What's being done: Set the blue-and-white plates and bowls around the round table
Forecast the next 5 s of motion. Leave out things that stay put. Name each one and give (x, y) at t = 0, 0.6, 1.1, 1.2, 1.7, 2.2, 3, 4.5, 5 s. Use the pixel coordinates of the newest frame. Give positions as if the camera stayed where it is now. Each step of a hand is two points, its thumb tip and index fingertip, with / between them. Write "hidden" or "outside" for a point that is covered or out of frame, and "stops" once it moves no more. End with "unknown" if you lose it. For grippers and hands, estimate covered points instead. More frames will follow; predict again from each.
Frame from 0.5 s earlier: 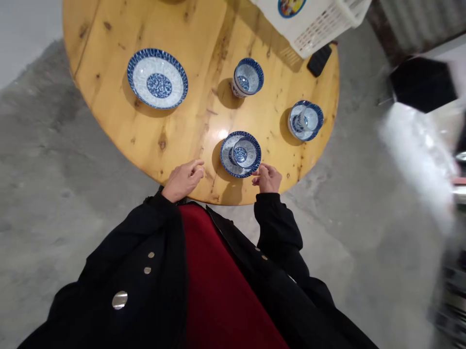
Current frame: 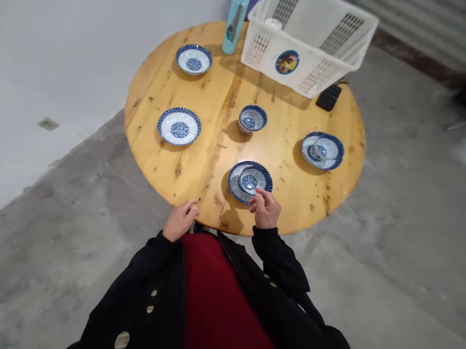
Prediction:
left hand: (197, 208)/(200, 204) (159, 192)/(167, 189) (95, 173)/(108, 173) (93, 168)/(107, 168) (103, 115)/(116, 122) (137, 100)/(146, 110) (152, 78)/(159, 91) (239, 103)/(249, 105) (238, 101)/(248, 103)
right hand: (255, 193)/(254, 191) (187, 192)/(186, 191) (127, 177)/(132, 178) (125, 173)/(130, 173) (122, 132)/(124, 133) (139, 104)/(139, 104) (172, 98)/(172, 103) (251, 122)/(256, 126) (251, 114)/(257, 117)

